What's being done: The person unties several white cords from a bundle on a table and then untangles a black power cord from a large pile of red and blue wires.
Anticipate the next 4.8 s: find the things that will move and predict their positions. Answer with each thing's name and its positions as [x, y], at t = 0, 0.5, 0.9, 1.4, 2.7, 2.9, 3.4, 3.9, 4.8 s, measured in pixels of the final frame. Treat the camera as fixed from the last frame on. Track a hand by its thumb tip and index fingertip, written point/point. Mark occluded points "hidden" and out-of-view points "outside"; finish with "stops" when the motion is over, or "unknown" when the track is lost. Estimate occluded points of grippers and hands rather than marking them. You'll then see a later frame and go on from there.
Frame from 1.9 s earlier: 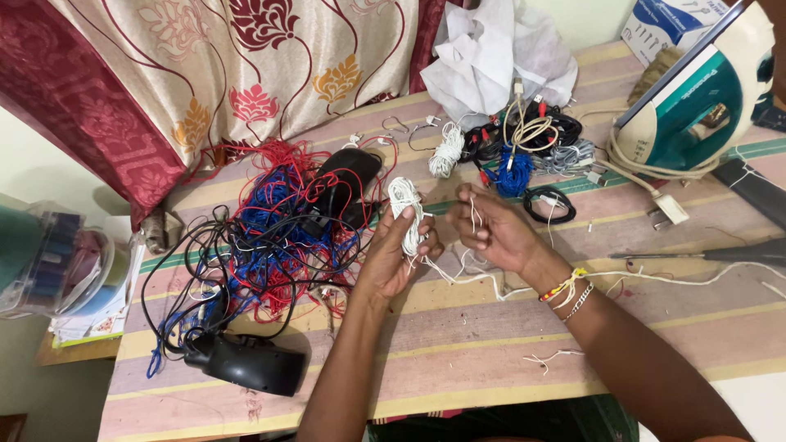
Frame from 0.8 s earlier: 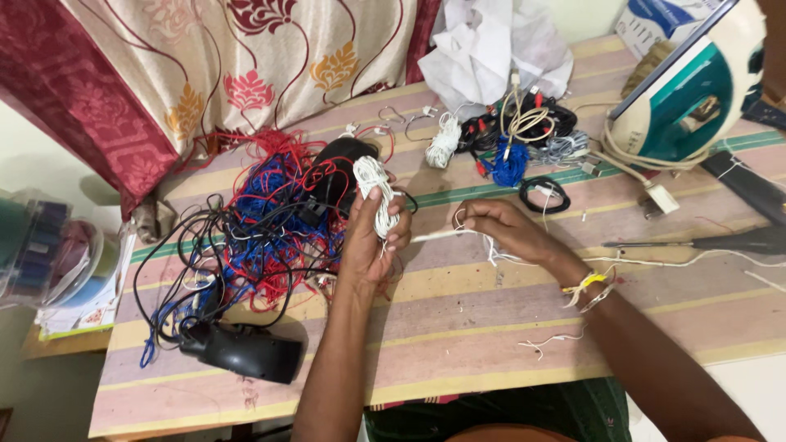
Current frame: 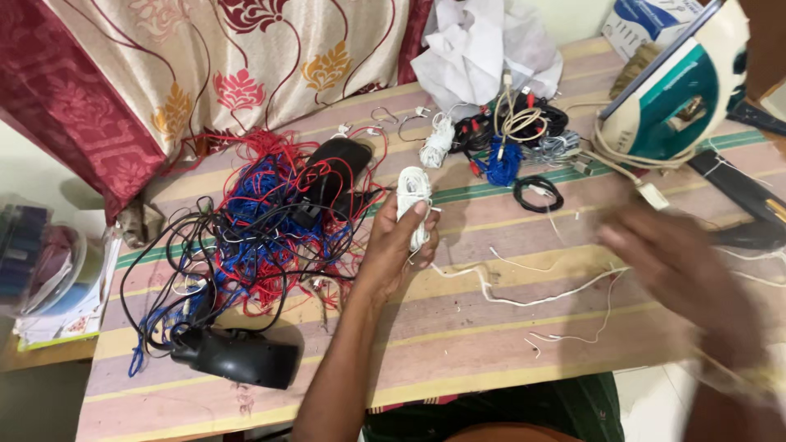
white cord bundle: [414, 206] [429, 214] [433, 212] [454, 221] [470, 233] [491, 240] [462, 218] [501, 248] [466, 218]
left hand: [424, 204]/[427, 196] [443, 212]/[447, 206] [445, 213]/[451, 200] [459, 234]/[439, 212] [466, 244]/[470, 222] [476, 255]/[484, 233] [460, 233]/[450, 216] [487, 260]/[486, 243] [462, 232]/[453, 215]
right hand: [602, 235]/[602, 229] [668, 344]/[672, 333] [450, 285]/[448, 261] [519, 296]/[512, 282] [529, 250]/[532, 246] [527, 184]/[522, 185] [502, 282]/[506, 284] [495, 194]/[490, 191] [488, 268]/[489, 274]

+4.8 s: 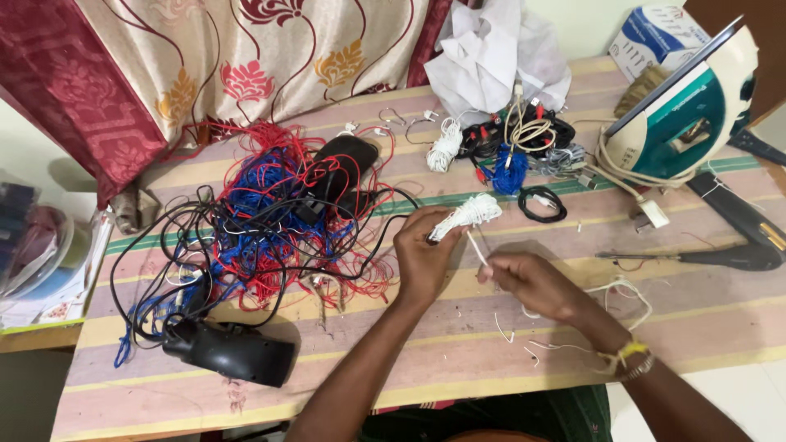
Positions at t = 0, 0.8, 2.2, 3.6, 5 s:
white cord bundle: [467, 216] [510, 248] [482, 213] [479, 223] [437, 190]
left hand: [463, 230]/[455, 212] [491, 263]/[494, 237] [466, 235]/[461, 216] [467, 239]/[468, 220] [431, 210]/[422, 198]
right hand: [487, 267]/[487, 273] [511, 216]/[510, 210] [485, 258]/[487, 265] [525, 255]/[522, 240] [500, 243]/[488, 243]

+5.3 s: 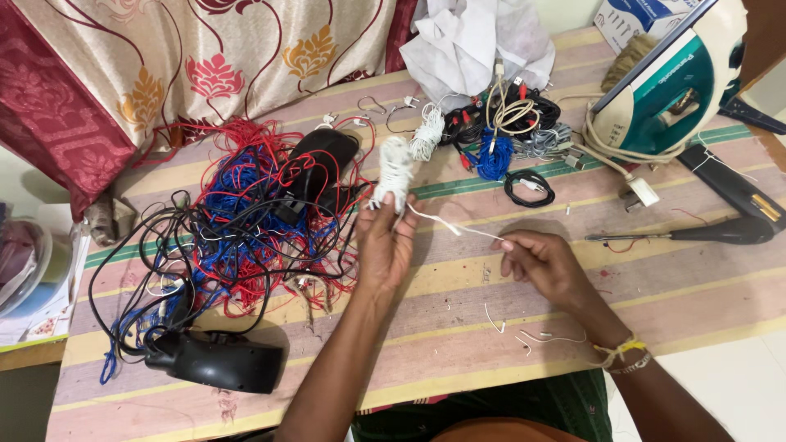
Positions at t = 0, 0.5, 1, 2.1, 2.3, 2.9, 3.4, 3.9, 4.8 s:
white cord bundle: [393, 174] [430, 186] [432, 191] [462, 200] [461, 202] [507, 251] [458, 162] [435, 139] [453, 153]
black power cord with plug: [289, 211] [289, 211] [289, 211] [289, 211] [289, 211] [289, 211] [289, 211] [289, 211] [382, 225]
left hand: [391, 196]/[386, 185] [417, 205]/[411, 191] [421, 204]/[411, 195] [451, 216]/[441, 203] [455, 218]/[445, 206] [486, 260]/[486, 240] [452, 231]/[424, 194] [458, 221]/[456, 205] [300, 213]/[296, 192]
right hand: [505, 248]/[492, 251] [537, 249]/[526, 267] [493, 233]/[489, 245] [458, 276]/[463, 230] [484, 259]/[483, 244] [512, 248]/[500, 234] [458, 176]/[483, 182] [436, 153]/[454, 133] [420, 218]/[435, 227]

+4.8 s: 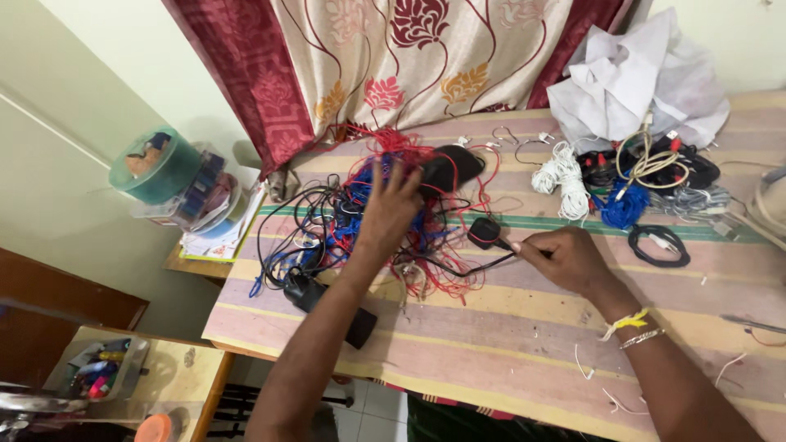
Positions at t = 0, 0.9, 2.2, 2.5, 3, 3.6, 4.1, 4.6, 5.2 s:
black power cord with plug: [486, 236] [562, 267] [559, 223] [570, 264] [595, 279] [584, 284] [572, 284] [590, 287] [617, 290]
tangle of red and blue wires: [383, 215] [390, 219] [369, 223] [369, 223] [379, 224] [372, 233] [385, 219] [390, 211] [379, 215]
left hand: [417, 213]/[418, 195] [422, 240]/[432, 201] [312, 114]/[323, 107] [400, 117]/[415, 104] [429, 196]/[428, 186] [408, 144]/[419, 123] [412, 188]/[415, 183] [406, 215]/[416, 201] [492, 241]/[490, 171]
right hand: [523, 245]/[537, 258] [610, 268]/[608, 274] [637, 170]/[619, 172] [582, 202]/[579, 191] [673, 168]/[649, 178] [580, 208]/[601, 171] [577, 182]/[557, 190] [618, 173]/[601, 181] [652, 190]/[629, 198]

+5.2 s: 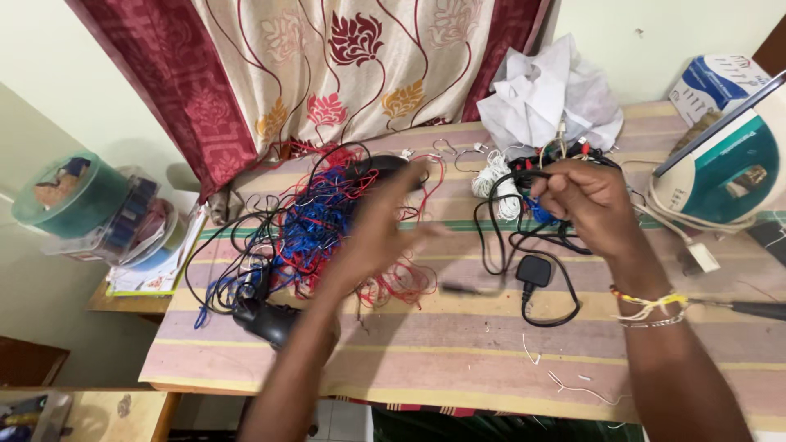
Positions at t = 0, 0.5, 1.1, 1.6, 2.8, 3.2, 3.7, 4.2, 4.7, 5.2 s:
black power cord with plug: [526, 255] [538, 261] [497, 261] [486, 243] [479, 251] [493, 249] [502, 247] [478, 238] [482, 243] [478, 251]
left hand: [432, 236]/[424, 173] [510, 238]/[516, 230] [459, 212]/[470, 222] [447, 207]/[464, 197] [441, 201]/[446, 205] [479, 225]/[487, 230] [479, 226]/[486, 231] [459, 213]/[469, 222] [477, 226]/[480, 225] [464, 220]/[472, 221]
right hand: [556, 177]/[540, 186] [559, 181]/[546, 168] [494, 227]/[501, 193] [490, 226]/[482, 208] [481, 246]/[480, 239] [488, 224]/[489, 214] [498, 222]/[497, 211] [483, 230]/[477, 219] [484, 228]/[486, 226] [480, 251]/[472, 234]

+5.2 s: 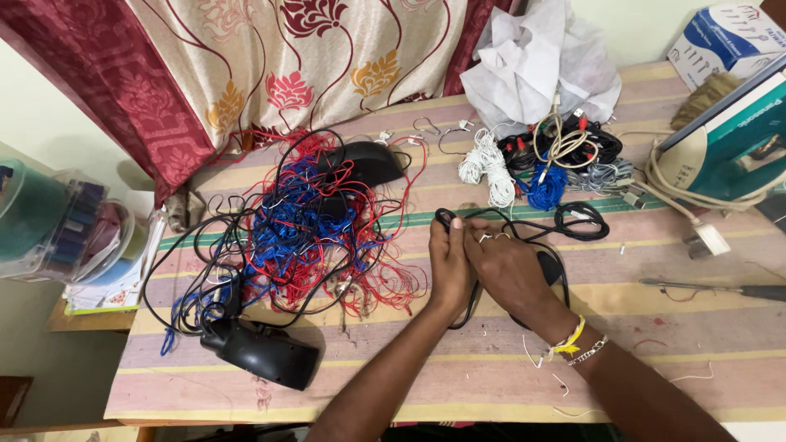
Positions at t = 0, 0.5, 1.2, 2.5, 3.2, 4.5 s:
black power cord with plug: [474, 252] [448, 248] [458, 233] [480, 225] [469, 235] [505, 244]
left hand: [458, 218]/[466, 218] [399, 196]/[409, 203] [441, 208]/[443, 207] [452, 209]/[463, 218] [422, 201]/[437, 205] [487, 238]/[494, 226]
right hand: [477, 251]/[467, 233] [450, 260]/[447, 239] [457, 255]/[452, 244] [502, 214]/[496, 181] [472, 255]/[450, 223] [494, 225]/[497, 212]

